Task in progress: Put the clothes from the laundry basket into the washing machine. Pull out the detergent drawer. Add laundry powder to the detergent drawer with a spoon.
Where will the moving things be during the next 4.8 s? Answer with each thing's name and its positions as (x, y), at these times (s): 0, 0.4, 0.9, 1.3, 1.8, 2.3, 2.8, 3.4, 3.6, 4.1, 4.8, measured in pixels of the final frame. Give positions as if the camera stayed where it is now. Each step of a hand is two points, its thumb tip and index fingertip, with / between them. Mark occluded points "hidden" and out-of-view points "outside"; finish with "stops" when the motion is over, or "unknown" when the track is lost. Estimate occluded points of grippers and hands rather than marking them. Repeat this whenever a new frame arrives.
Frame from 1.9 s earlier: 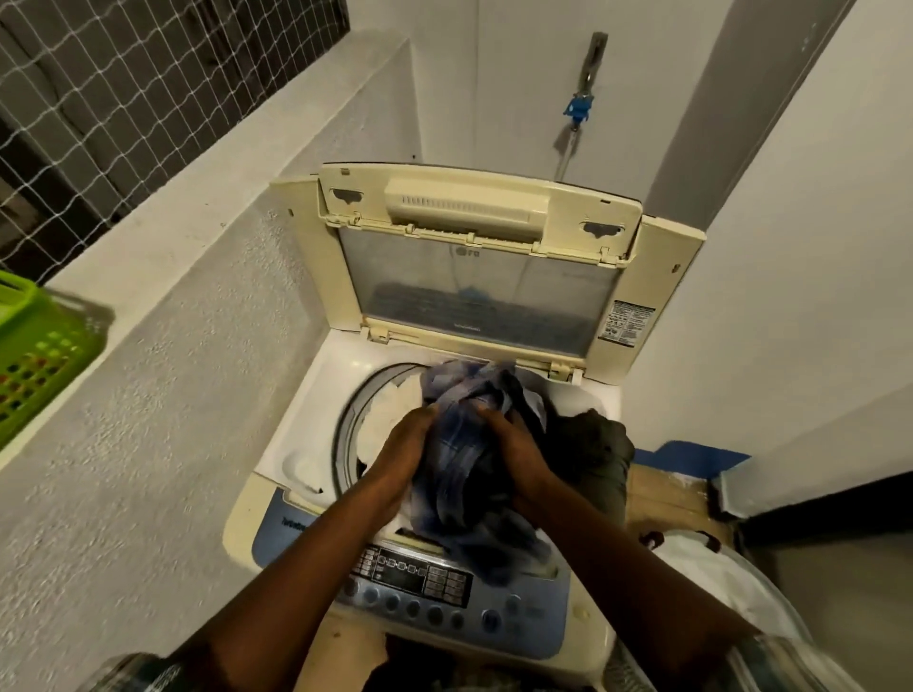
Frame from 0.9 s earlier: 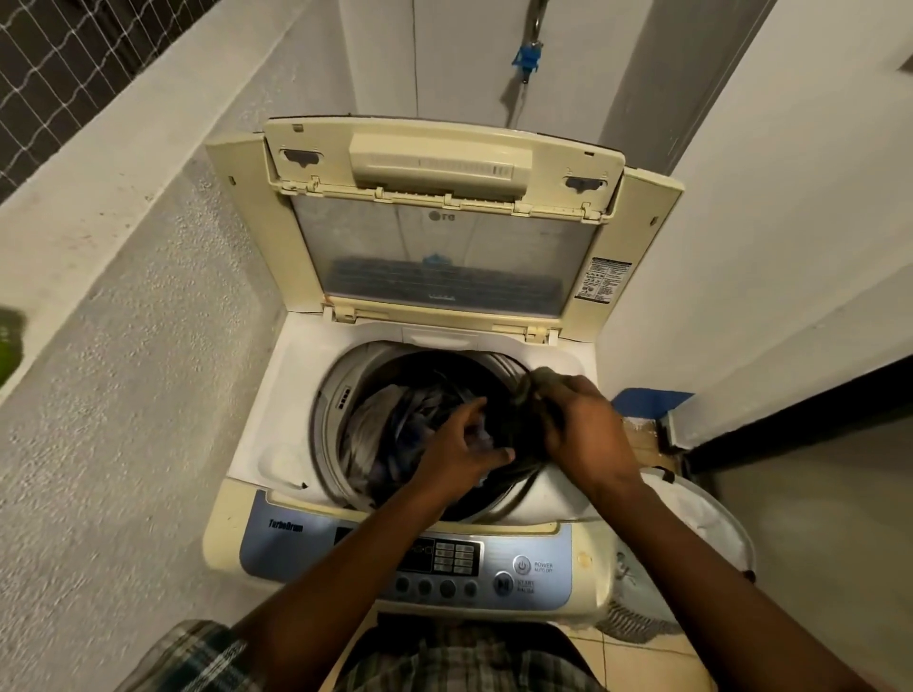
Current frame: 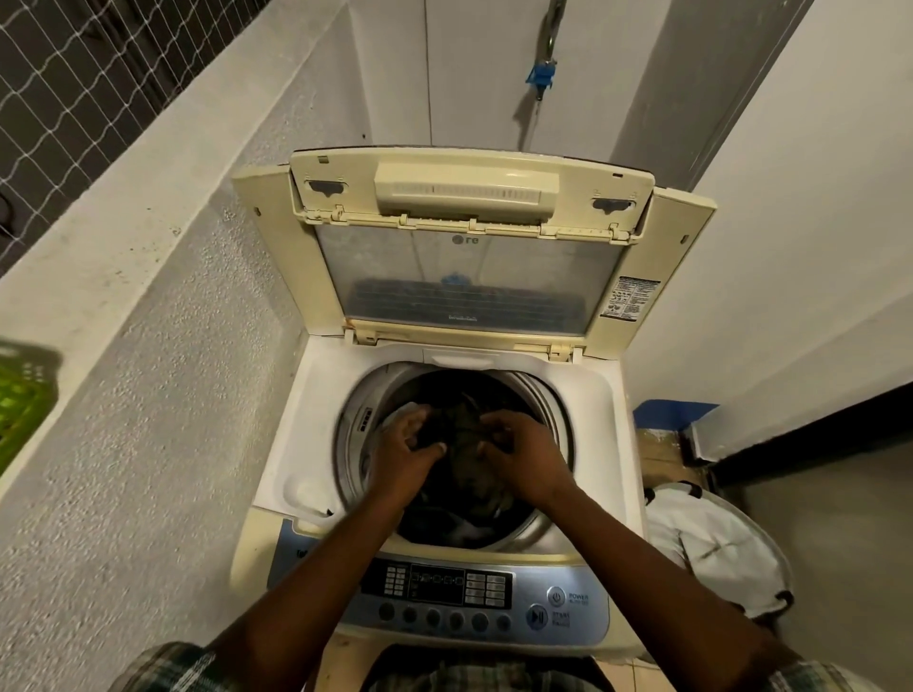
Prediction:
left hand: (440, 448)/(426, 415) (441, 405)/(432, 396) (436, 355)/(441, 368) (441, 349)/(452, 365) (442, 353)/(465, 373) (442, 353)/(457, 373) (438, 364)/(454, 380) (435, 384)/(446, 397) (433, 407)/(438, 413) (406, 455)/(418, 449) outside
right hand: (483, 448)/(482, 419) (480, 400)/(478, 395) (474, 358)/(468, 365) (478, 356)/(468, 359) (477, 358)/(462, 367) (473, 357)/(465, 369) (482, 368)/(473, 379) (471, 394)/(463, 402) (462, 416)/(456, 412) (440, 465)/(424, 468) (225, 667)/(195, 679)

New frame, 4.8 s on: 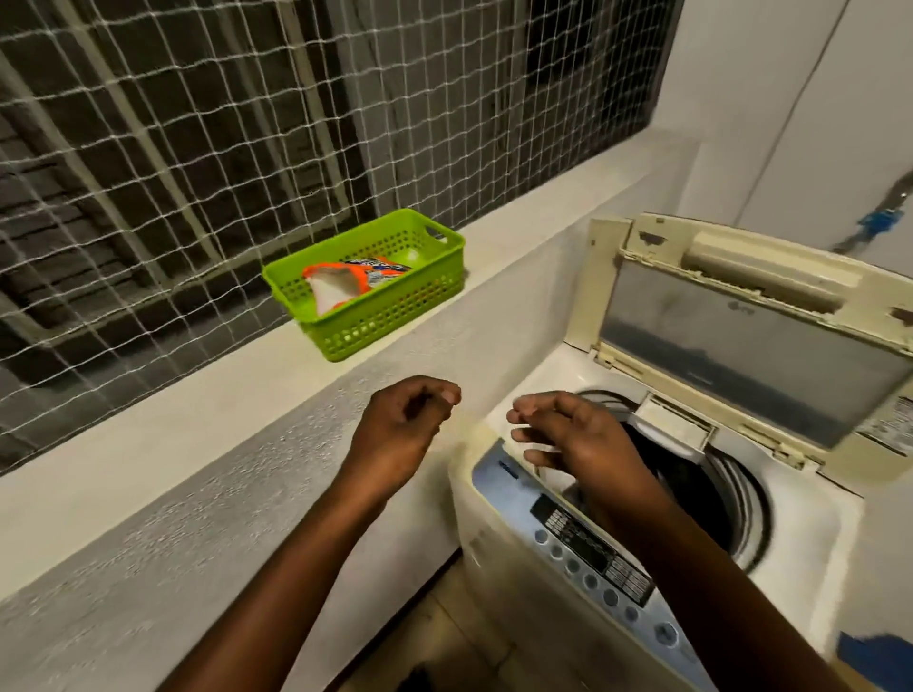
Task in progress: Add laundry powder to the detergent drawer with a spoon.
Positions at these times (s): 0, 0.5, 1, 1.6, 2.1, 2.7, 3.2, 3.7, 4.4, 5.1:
orange laundry powder packet: (349, 281) (349, 281) (373, 284) (382, 264) (386, 264) (386, 269) (395, 267) (389, 274) (368, 279) (368, 279)
pink plastic spoon: hidden hidden (311, 299) (312, 287) (337, 255) (339, 260) (341, 250) (348, 257) (538, 297) (729, 414)
left hand: (446, 393)/(458, 395) (309, 303)/(317, 300) (319, 278)/(328, 259) (338, 214)/(343, 217) (330, 234)/(340, 225) (328, 245)/(341, 234) (327, 238)/(342, 230) (324, 246)/(342, 237) (451, 267)/(473, 256) (620, 396)/(623, 399)
right hand: (532, 412)/(517, 409) (405, 334)/(393, 337) (332, 309)/(328, 293) (300, 295)/(319, 268) (350, 249)/(351, 246) (354, 259)/(353, 255) (380, 253)/(373, 248) (402, 267)/(401, 260) (619, 326)/(614, 312) (792, 464)/(794, 447)

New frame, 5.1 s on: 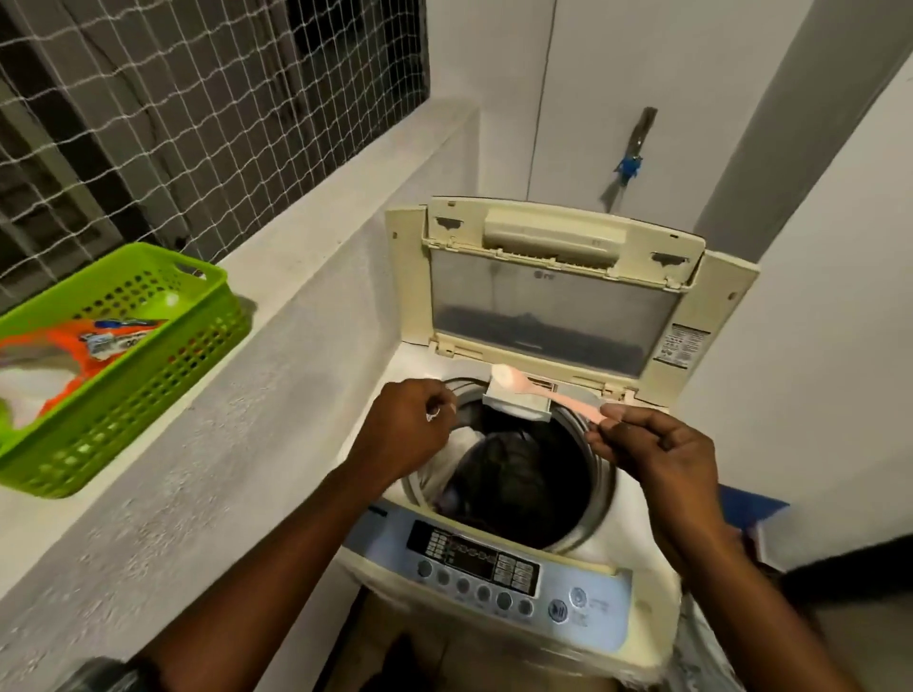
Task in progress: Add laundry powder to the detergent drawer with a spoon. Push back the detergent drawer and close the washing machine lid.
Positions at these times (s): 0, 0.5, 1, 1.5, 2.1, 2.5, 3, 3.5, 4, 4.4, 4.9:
orange laundry powder packet: (64, 364) (64, 364) (64, 364) (64, 364) (64, 364) (64, 364) (64, 364) (116, 368) (122, 369) (133, 367) (104, 352)
pink plastic spoon: (549, 395) (547, 400) (533, 392) (539, 385) (487, 365) (278, 349) outside outside outside outside hidden
left hand: (451, 407)/(456, 407) (465, 404)/(468, 400) (461, 401)/(466, 400) (456, 396)/(460, 397) (383, 377)/(388, 375) (137, 368)/(151, 364) outside outside outside outside (210, 330)/(227, 323)
right hand: (609, 427)/(607, 410) (577, 428)/(577, 417) (556, 414)/(546, 399) (562, 406)/(556, 393) (539, 391)/(540, 367) (372, 350)/(371, 322) (8, 355)/outside outside outside/(26, 404) (39, 355)/(47, 361) (291, 323)/(292, 330)

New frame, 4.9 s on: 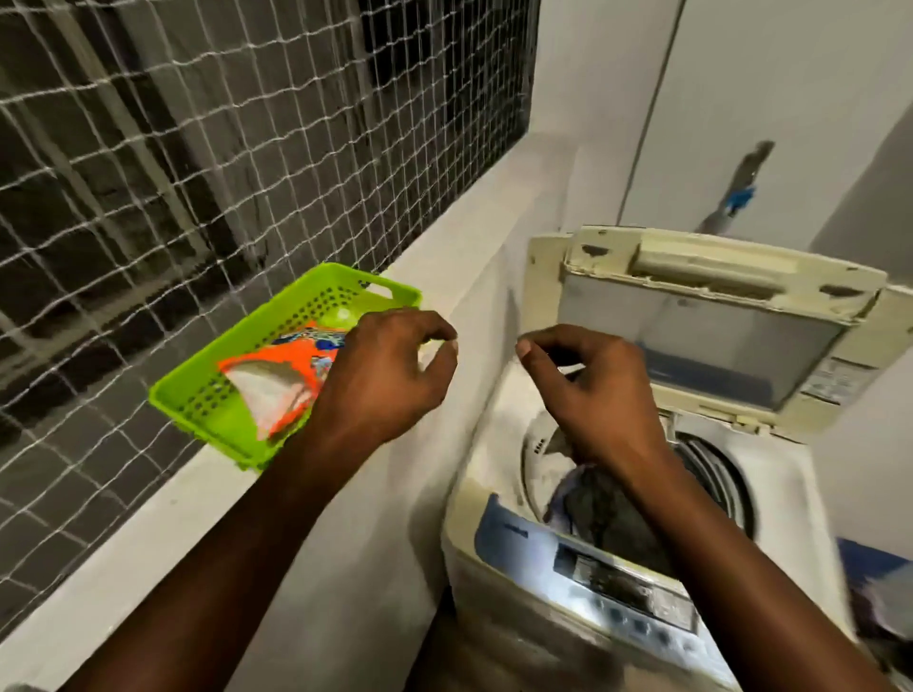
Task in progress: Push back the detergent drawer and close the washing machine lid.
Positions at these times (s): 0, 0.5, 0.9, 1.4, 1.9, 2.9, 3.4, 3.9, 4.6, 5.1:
white detergent drawer: (663, 427) (663, 427) (663, 427) (663, 427) (639, 417) (640, 407) (640, 404) (643, 402) (661, 395) (661, 395)
washing machine lid: (699, 325) (699, 325) (699, 325) (699, 325) (699, 325) (699, 325) (699, 325) (699, 325) (699, 325) (672, 320)
left hand: (448, 343)/(454, 338) (607, 389)/(601, 389) (632, 417)/(630, 416) (618, 436)/(609, 421) (624, 441)/(597, 421) (625, 433)/(607, 400) (641, 426)/(618, 404) (632, 431)/(614, 406) (644, 320)/(652, 295) (694, 269)/(685, 229)
right hand: (527, 341)/(521, 347) (704, 393)/(694, 396) (714, 427)/(705, 424) (684, 452)/(685, 440) (655, 451)/(656, 444) (657, 424)/(655, 424) (657, 418)/(654, 427) (660, 429)/(661, 427) (731, 349)/(739, 327) (737, 272)/(760, 241)

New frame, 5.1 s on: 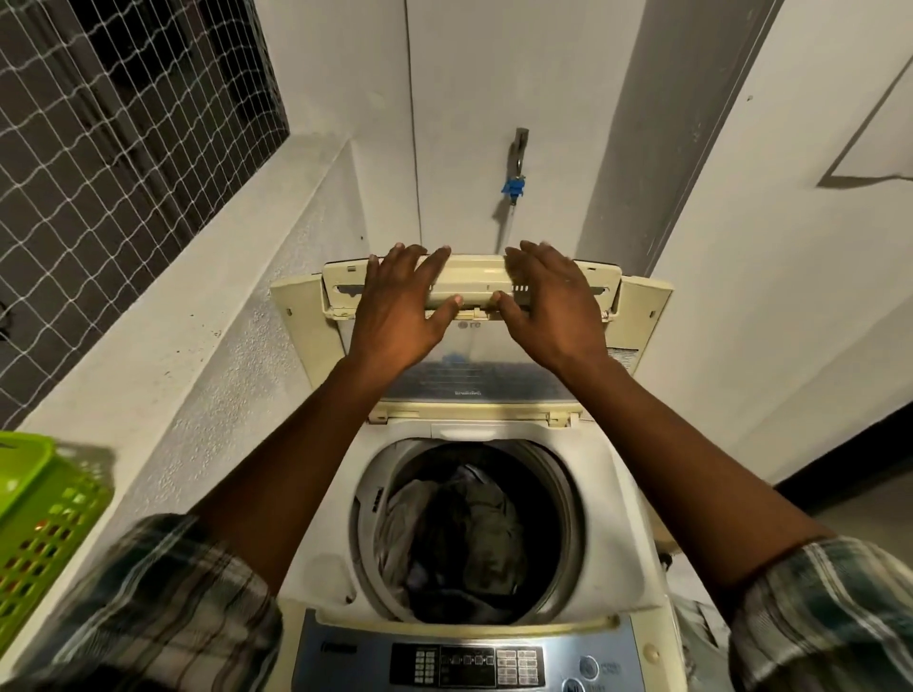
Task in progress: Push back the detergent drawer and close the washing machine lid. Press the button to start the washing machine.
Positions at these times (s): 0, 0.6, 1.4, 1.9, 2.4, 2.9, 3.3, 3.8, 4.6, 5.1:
washing machine lid: (471, 335) (475, 374) (466, 492) (469, 496) (471, 498) (469, 506) stops
left hand: (456, 297)/(439, 252) (450, 383)/(436, 333) (466, 631)/(438, 613) (437, 621)/(438, 620) (429, 647)/(437, 609) outside/(394, 674) outside outside outside outside
right hand: (496, 295)/(512, 255) (512, 390)/(522, 339) (496, 639)/(516, 616) (507, 623)/(512, 617) (513, 634)/(508, 618) outside/(558, 681) outside outside outside outside

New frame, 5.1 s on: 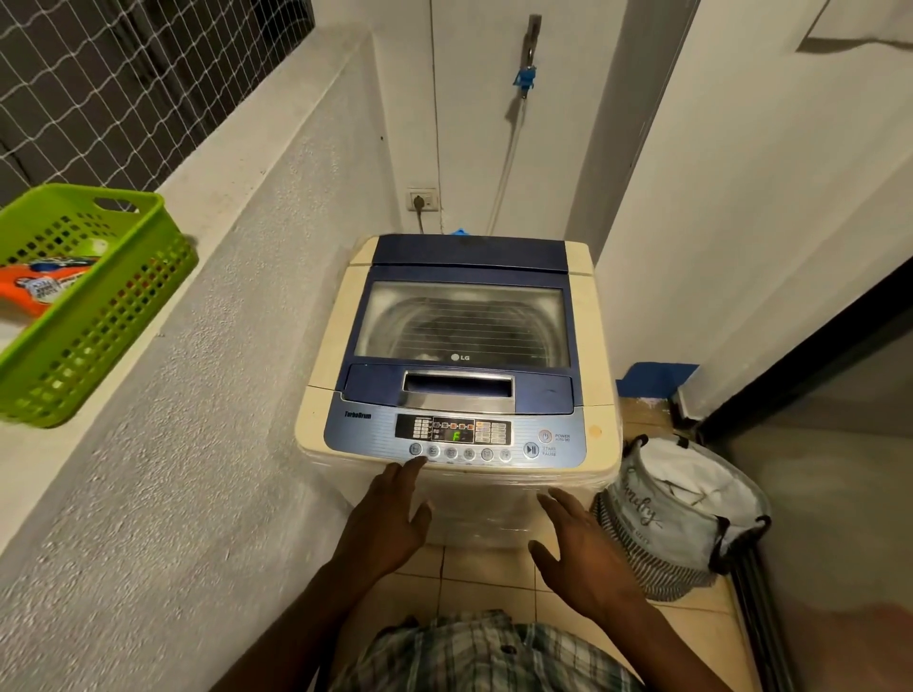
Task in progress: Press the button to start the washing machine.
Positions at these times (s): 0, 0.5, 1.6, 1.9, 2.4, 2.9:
right hand: (532, 537)/(540, 485) (530, 540)/(535, 493) (530, 503)/(534, 442) (531, 504)/(535, 444) (529, 504)/(535, 440) (531, 502)/(533, 452)

